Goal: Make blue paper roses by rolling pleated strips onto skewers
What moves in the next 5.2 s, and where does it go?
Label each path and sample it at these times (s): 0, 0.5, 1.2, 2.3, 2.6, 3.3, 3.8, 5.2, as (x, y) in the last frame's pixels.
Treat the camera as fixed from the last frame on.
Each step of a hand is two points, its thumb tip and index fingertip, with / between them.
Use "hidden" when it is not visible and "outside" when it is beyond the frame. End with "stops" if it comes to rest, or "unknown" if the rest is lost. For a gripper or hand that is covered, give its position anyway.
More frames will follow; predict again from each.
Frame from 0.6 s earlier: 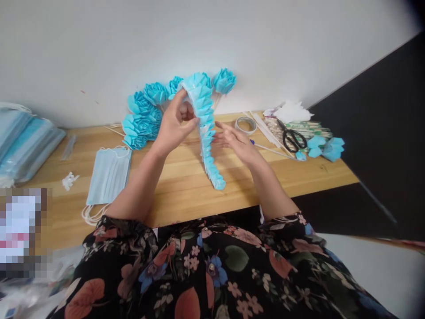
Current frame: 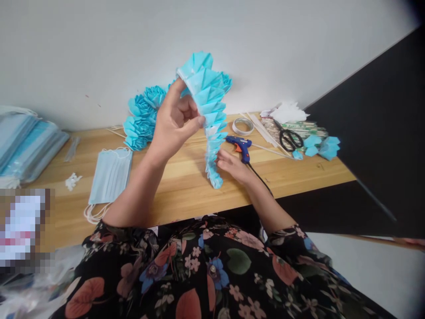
long pleated blue strip: (215, 124) (218, 157) (205, 162) (199, 146) (191, 145) (190, 147) (187, 147) hidden
left hand: (210, 118)/(194, 73) (189, 130)/(184, 105) (192, 136)/(199, 127) (189, 135)/(187, 122) (182, 135)/(183, 129) (179, 135)/(181, 131) stops
right hand: (216, 162)/(209, 151) (241, 186)/(231, 168) (234, 160)/(227, 153) (191, 75)/(194, 83) (176, 80)/(181, 86) (174, 85)/(178, 87) (170, 88)/(176, 90) unknown

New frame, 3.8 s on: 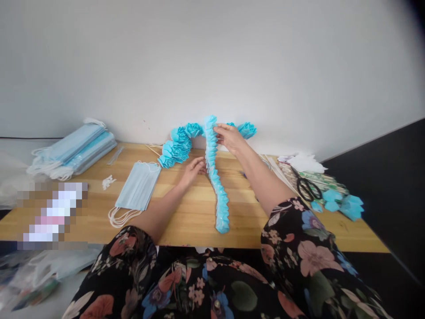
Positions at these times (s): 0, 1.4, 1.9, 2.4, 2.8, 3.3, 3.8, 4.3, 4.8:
long pleated blue strip: (214, 175) hidden (226, 178) (212, 174) (212, 173) (211, 173) (213, 176) (216, 179) (217, 179)
left hand: (204, 162)/(205, 158) (204, 161)/(204, 159) (204, 161)/(205, 159) (200, 159)/(204, 157) (200, 158)/(203, 157) (196, 155)/(199, 154) (197, 153)/(201, 155) (204, 157)/(208, 164) (205, 160)/(206, 162)

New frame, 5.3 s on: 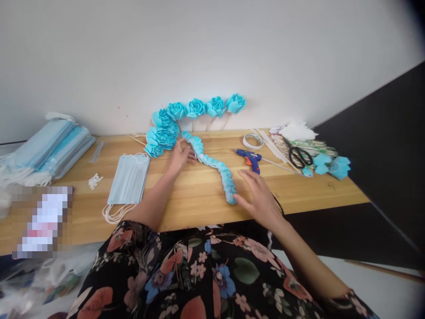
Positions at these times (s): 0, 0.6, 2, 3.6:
long pleated blue strip: (211, 162) (213, 163) (215, 170) (215, 170)
blue hot glue gun: (252, 158) (252, 158) (252, 158) (292, 159)
left hand: (190, 147)/(186, 140) (193, 149)/(189, 142) (230, 220)/(229, 220) (228, 221)/(228, 223)
right hand: (236, 191)/(237, 172) (234, 204)/(231, 204) (241, 232)/(239, 221) (285, 174)/(281, 170)

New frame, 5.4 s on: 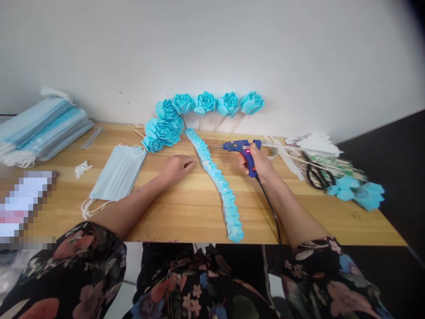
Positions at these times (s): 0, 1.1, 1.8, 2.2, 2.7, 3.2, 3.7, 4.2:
blue hot glue gun: (244, 150) (260, 164) (281, 241) (279, 241) (277, 241) (277, 241) (282, 255) (311, 209)
right hand: (252, 140)/(242, 163) (276, 157)/(254, 174) (290, 242)/(273, 256) (287, 243)/(272, 258) (284, 242)/(274, 261) (280, 242)/(271, 256) (276, 270)/(269, 233) (330, 206)/(298, 218)

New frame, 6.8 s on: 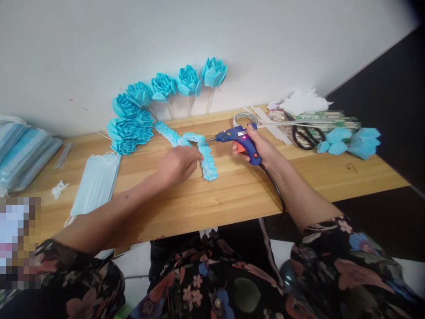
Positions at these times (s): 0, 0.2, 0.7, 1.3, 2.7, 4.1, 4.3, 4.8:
blue hot glue gun: (240, 137) (236, 140) (233, 141) (233, 143) (231, 149) (243, 141) (241, 135) (233, 144)
left hand: (195, 157)/(202, 160) (192, 165)/(200, 163) (192, 168)/(203, 168) (193, 169)/(202, 171) (195, 171)/(204, 171) (194, 170)/(203, 171) (191, 166)/(202, 167) (193, 165)/(203, 163)
right hand: (245, 117)/(234, 141) (244, 119)/(230, 145) (240, 128)/(235, 146) (233, 138)/(236, 154) (230, 148)/(238, 160) (243, 139)/(239, 150) (245, 126)/(240, 145) (232, 140)/(235, 154)

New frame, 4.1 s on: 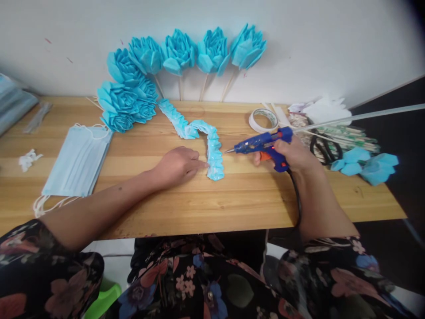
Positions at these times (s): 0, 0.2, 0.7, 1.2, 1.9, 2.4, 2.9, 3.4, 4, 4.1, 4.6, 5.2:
blue hot glue gun: (265, 144) (264, 137) (253, 146) (250, 146) (249, 146) (249, 146) (249, 147) (249, 147) (251, 148) (254, 148) (255, 139) (257, 137)
left hand: (198, 165)/(207, 167) (196, 160)/(207, 163) (198, 159)/(208, 158) (200, 159)/(208, 159) (200, 160)/(207, 160) (198, 160)/(207, 160) (198, 160)/(208, 160) (198, 160)/(207, 160) (199, 160)/(205, 161) (199, 160)/(206, 161) (196, 154)/(207, 149) (197, 154)/(209, 149)
right hand: (268, 142)/(255, 153) (276, 127)/(257, 147) (256, 141)/(249, 156) (250, 145)/(247, 158) (247, 145)/(248, 159) (247, 146)/(246, 158) (246, 147)/(248, 160) (245, 147)/(248, 159) (242, 153)/(248, 162) (246, 153)/(251, 161) (259, 131)/(251, 149) (262, 130)/(250, 147)

